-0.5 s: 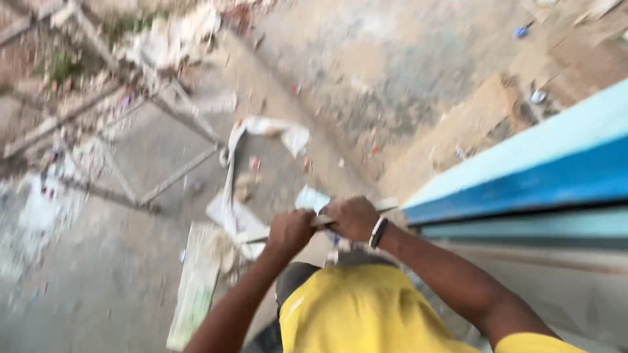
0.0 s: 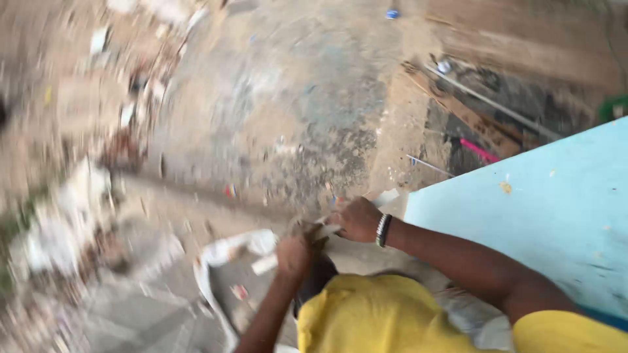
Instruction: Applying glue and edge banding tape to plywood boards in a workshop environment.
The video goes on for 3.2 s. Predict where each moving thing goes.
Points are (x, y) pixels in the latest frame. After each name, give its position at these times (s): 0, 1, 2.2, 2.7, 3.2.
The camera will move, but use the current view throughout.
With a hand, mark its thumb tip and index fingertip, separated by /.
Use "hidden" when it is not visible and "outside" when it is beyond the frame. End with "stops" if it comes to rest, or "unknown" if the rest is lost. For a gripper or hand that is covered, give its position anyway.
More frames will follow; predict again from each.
plywood board: (326, 230) (544, 181) (593, 138) outside outside
left hand: (324, 240)/(319, 224) (541, 188)/(548, 178) (577, 140)/(581, 132) unknown
right hand: (334, 239)/(330, 227) (555, 194)/(563, 187) outside outside outside

